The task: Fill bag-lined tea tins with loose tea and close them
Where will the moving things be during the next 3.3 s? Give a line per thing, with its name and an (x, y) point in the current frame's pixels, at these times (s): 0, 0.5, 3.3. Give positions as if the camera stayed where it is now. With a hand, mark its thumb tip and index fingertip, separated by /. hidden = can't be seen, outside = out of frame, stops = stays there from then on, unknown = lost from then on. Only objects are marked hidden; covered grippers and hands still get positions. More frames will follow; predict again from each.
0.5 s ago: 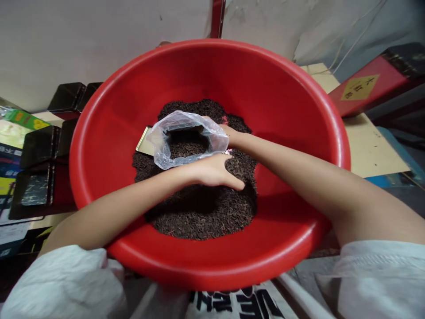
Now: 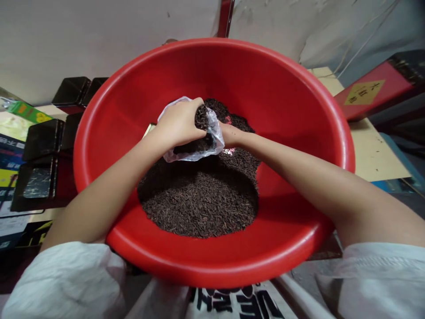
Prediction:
red and black tea tin: (194, 147) hidden (199, 139)
clear plastic liner bag: (199, 137) hidden (204, 128)
left hand: (206, 132)/(204, 116) (199, 129)/(208, 114) (186, 147)/(187, 129)

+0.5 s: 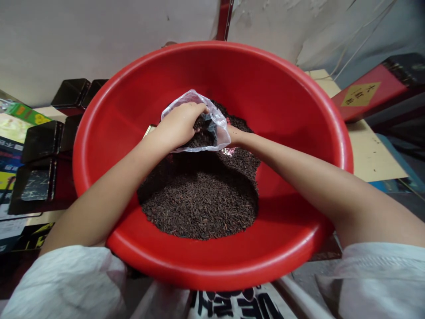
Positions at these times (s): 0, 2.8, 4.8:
left hand: (199, 131)/(208, 116) (186, 149)/(187, 130) unknown

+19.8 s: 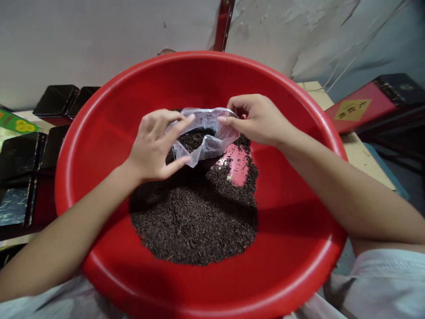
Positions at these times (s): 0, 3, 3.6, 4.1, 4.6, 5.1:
red and black tea tin: (198, 149) (196, 155) (196, 156) (195, 157) (197, 156) (196, 150)
clear plastic liner bag: (204, 134) (191, 135) (194, 136) (195, 137) (196, 137) (205, 134)
left hand: (190, 157)/(191, 121) (191, 172)/(186, 145) unknown
right hand: (219, 120)/(234, 124) (198, 147)/(193, 141) (222, 140)/(213, 143) (200, 147)/(202, 155) (195, 141)/(191, 151) (235, 151)/(231, 136)

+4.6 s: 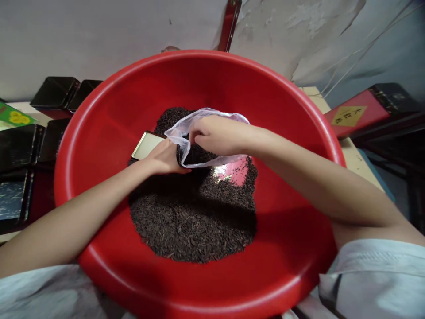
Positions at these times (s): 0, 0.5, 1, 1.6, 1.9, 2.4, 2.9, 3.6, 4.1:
clear plastic liner bag: (198, 136) (208, 133) (205, 140) (203, 143) (199, 142) (204, 147) (199, 146) (201, 155) (199, 150)
left hand: (190, 171)/(190, 143) (183, 161)/(184, 137) (190, 154)/(192, 148) (201, 152)/(195, 150) (197, 146)/(187, 149) (202, 158)/(200, 140) (185, 154)/(197, 150) (201, 158)/(197, 158) (198, 152)/(189, 146)
right hand: (198, 140)/(194, 150) (237, 151)/(233, 135) (210, 144)/(213, 144) (199, 165)/(200, 145) (199, 174)/(198, 137) (209, 148)/(204, 146) (206, 148)/(203, 150) (203, 153)/(205, 153) (202, 150)/(201, 147)

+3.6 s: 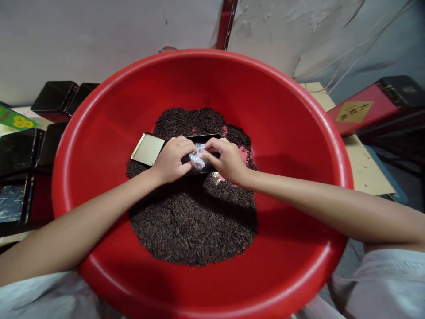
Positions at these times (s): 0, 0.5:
left hand: (198, 159)/(195, 159) (195, 152)/(186, 146)

